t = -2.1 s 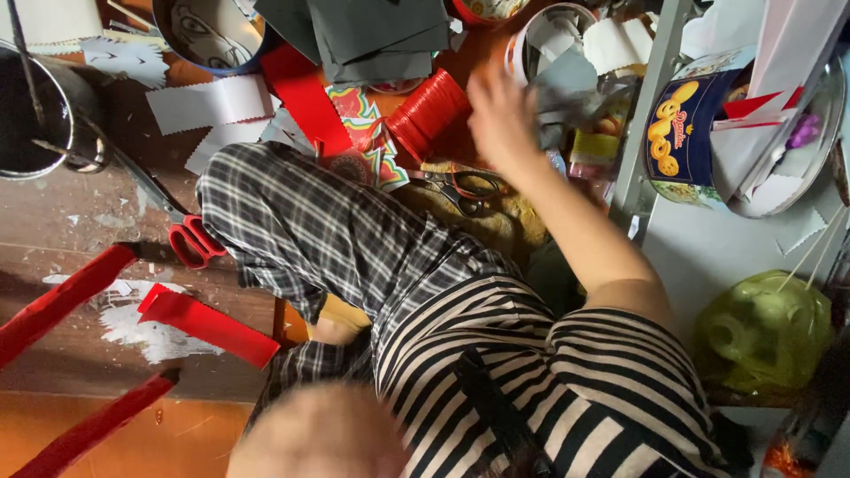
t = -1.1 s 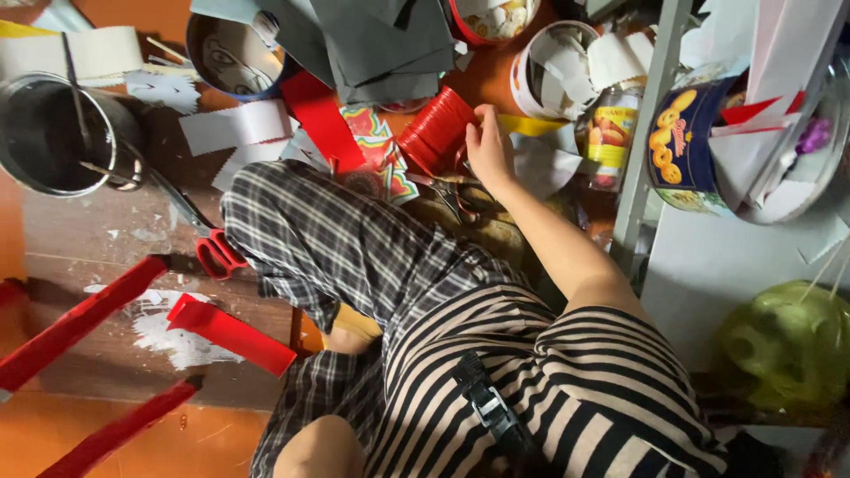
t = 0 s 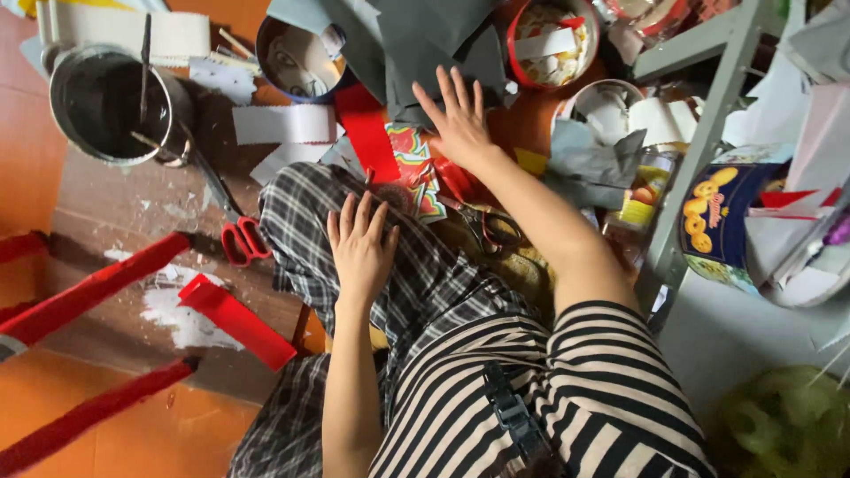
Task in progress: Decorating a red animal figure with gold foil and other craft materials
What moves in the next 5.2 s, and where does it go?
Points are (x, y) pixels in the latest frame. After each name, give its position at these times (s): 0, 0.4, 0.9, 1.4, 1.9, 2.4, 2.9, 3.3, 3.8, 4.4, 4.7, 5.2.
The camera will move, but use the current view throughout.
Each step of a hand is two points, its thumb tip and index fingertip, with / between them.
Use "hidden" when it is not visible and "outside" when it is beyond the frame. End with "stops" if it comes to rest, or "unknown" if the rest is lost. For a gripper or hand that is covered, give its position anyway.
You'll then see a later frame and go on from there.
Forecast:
gold foil sheet with pale backing: hidden hidden outside outside outside outside outside outside (445, 7) (268, 279) (303, 354) (308, 359)
stack of dark gray paper sheets: (425, 46) (436, 28) outside outside outside outside outside outside outside outside outside hidden
left hand: (395, 228)/(382, 203) (392, 222)/(379, 199) (395, 216)/(385, 196) (390, 213)/(378, 193) (387, 203)/(374, 184) (394, 204)/(382, 185) (401, 205)/(393, 189) (402, 200)/(392, 185) (404, 207)/(395, 193) (277, 284)/(248, 285) (318, 372)/(310, 362) (319, 386)/(325, 366)
right hand: (434, 139)/(419, 81) (428, 70)/(426, 4) unknown

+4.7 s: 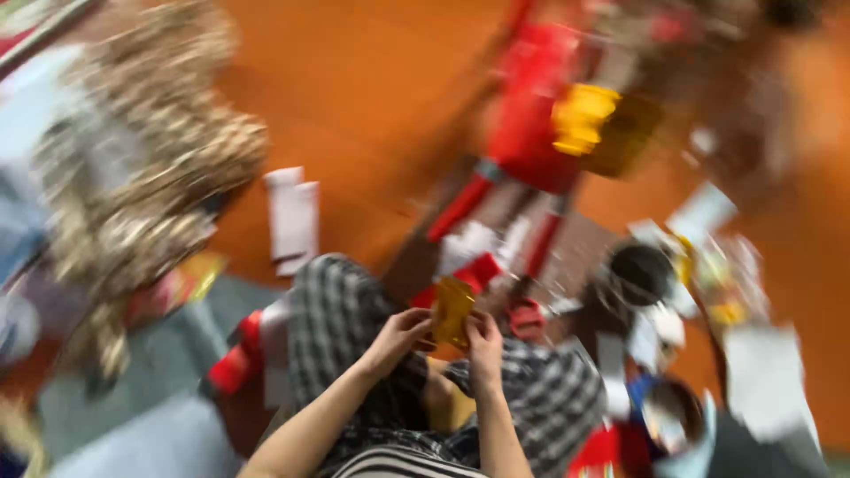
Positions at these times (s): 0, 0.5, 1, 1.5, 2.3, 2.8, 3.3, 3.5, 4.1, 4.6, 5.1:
gold foil sheet with pale backing: (452, 313) (449, 318) (451, 322) (453, 320) (446, 329) (455, 343) (454, 316) (454, 309) (451, 306) (449, 304) (458, 313)
left hand: (434, 322)/(436, 314) (434, 326)/(442, 331) (441, 336)/(441, 336) (438, 334)/(437, 332) (444, 340)/(444, 319) (443, 334)/(448, 321) (443, 323)/(440, 315) (444, 324)/(439, 319) (440, 322)/(437, 317) (436, 320)/(442, 311) (448, 331)/(449, 313)
right hand: (470, 315)/(473, 307) (465, 323)/(463, 315) (468, 326)/(464, 318) (471, 325)/(471, 316) (460, 333)/(462, 320) (465, 337)/(456, 327) (490, 322)/(471, 335) (479, 323)/(468, 331) (470, 325)/(464, 317) (440, 347)/(469, 301) (449, 337)/(471, 306)

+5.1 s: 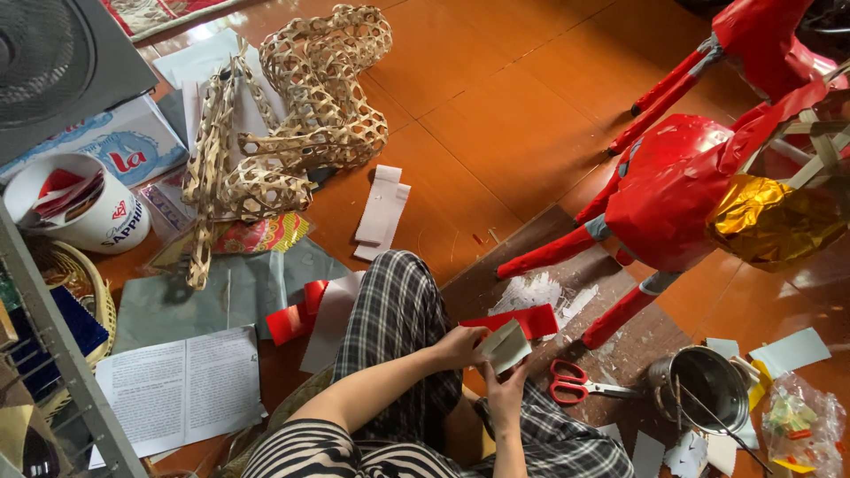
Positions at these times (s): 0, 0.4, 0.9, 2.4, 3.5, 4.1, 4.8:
gold foil sheet with pale backing: (503, 347) (507, 346) (512, 338) (521, 345) stops
left hand: (485, 359)/(492, 344) (487, 361)/(493, 343) (481, 343)/(484, 327) (476, 339)/(489, 321) stops
right hand: (485, 366)/(515, 346) (494, 366)/(522, 349) (524, 367)/(544, 358) (536, 375)/(549, 368) (535, 373)/(546, 366) (537, 373)/(543, 368) (543, 371)/(543, 368)

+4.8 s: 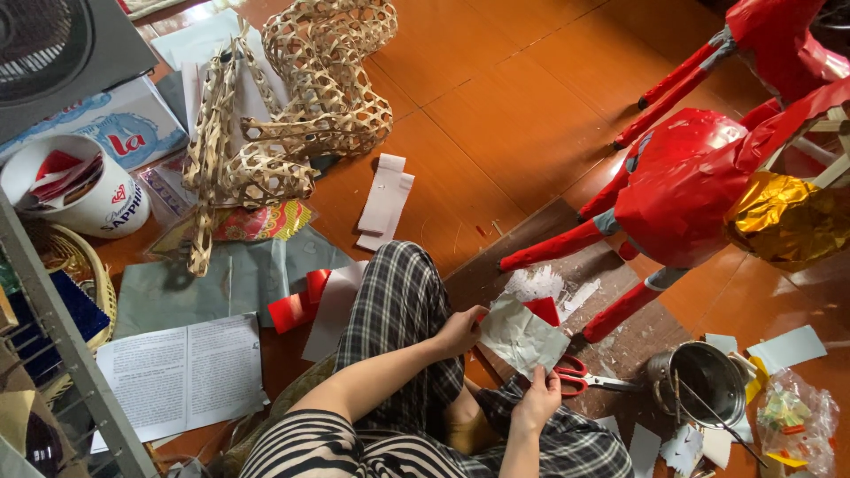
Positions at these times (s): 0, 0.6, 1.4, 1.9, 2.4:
left hand: (477, 330)/(488, 313) (478, 330)/(489, 314) (512, 335)/(520, 322) unknown

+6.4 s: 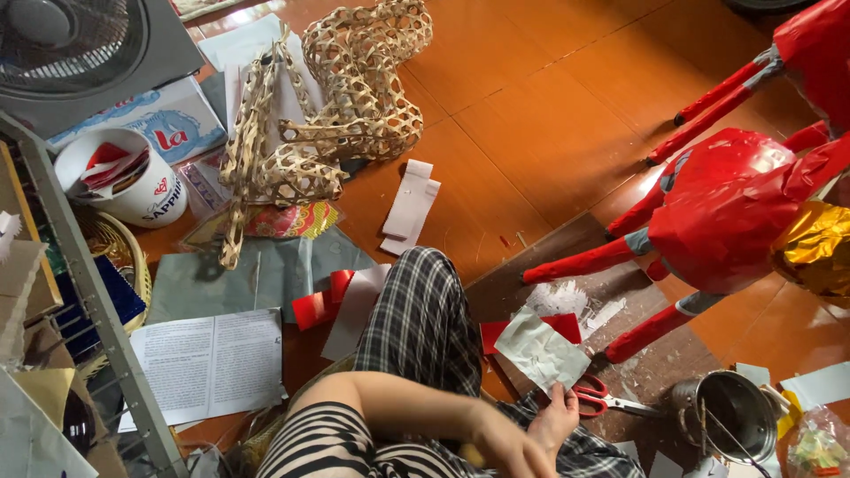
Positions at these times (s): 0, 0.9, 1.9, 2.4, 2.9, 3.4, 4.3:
gold foil sheet with pale backing: (542, 351) (520, 346) (509, 336) (511, 337) (513, 342) (521, 339) (472, 244)
red-handled scissors: (607, 401) (607, 401) (607, 401) (607, 401) (592, 414) (607, 413) (489, 368)
right hand: (561, 383)/(561, 383) (526, 378)/(536, 375) (552, 380)/(562, 373) (580, 399)/(608, 421) (582, 399)/(594, 419) (591, 410)/(617, 421) (461, 397)/(457, 378)

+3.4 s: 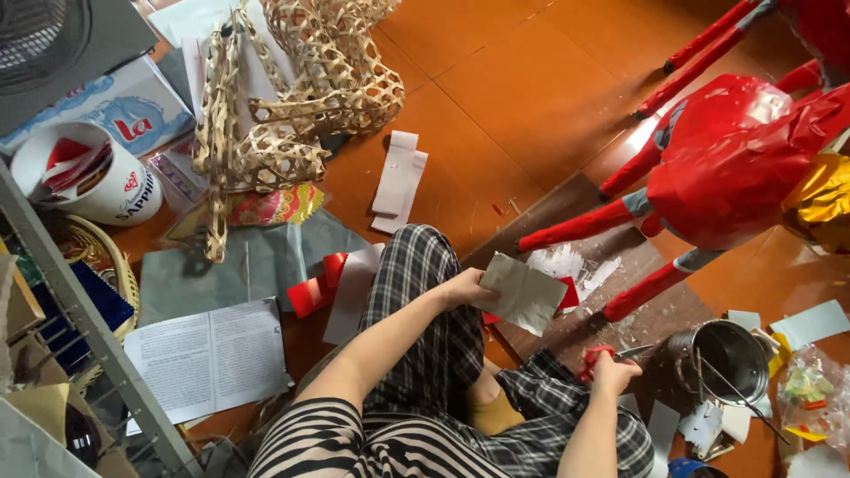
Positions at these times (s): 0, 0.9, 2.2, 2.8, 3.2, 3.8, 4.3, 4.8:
gold foil sheet with pale backing: (522, 292) (462, 200) (480, 235) (444, 241) (403, 246) (439, 175) stops
red-handled scissors: (614, 357) (481, 333) (479, 301) (459, 288) (447, 292) (452, 297) (463, 297) (613, 370)
left hand: (502, 298)/(502, 291) (438, 222)/(431, 207) (454, 253)/(447, 244) (428, 263)/(420, 252) (405, 255)/(395, 248) (441, 211)/(448, 207) (461, 245)/(470, 236) (491, 273)/(500, 267)
right hand: (599, 352)/(626, 360) (465, 355)/(460, 336) (461, 312)/(453, 310) (442, 293)/(435, 300) (436, 296)/(431, 308) (447, 303)/(435, 310) (461, 311)/(449, 306) (596, 361)/(613, 356)

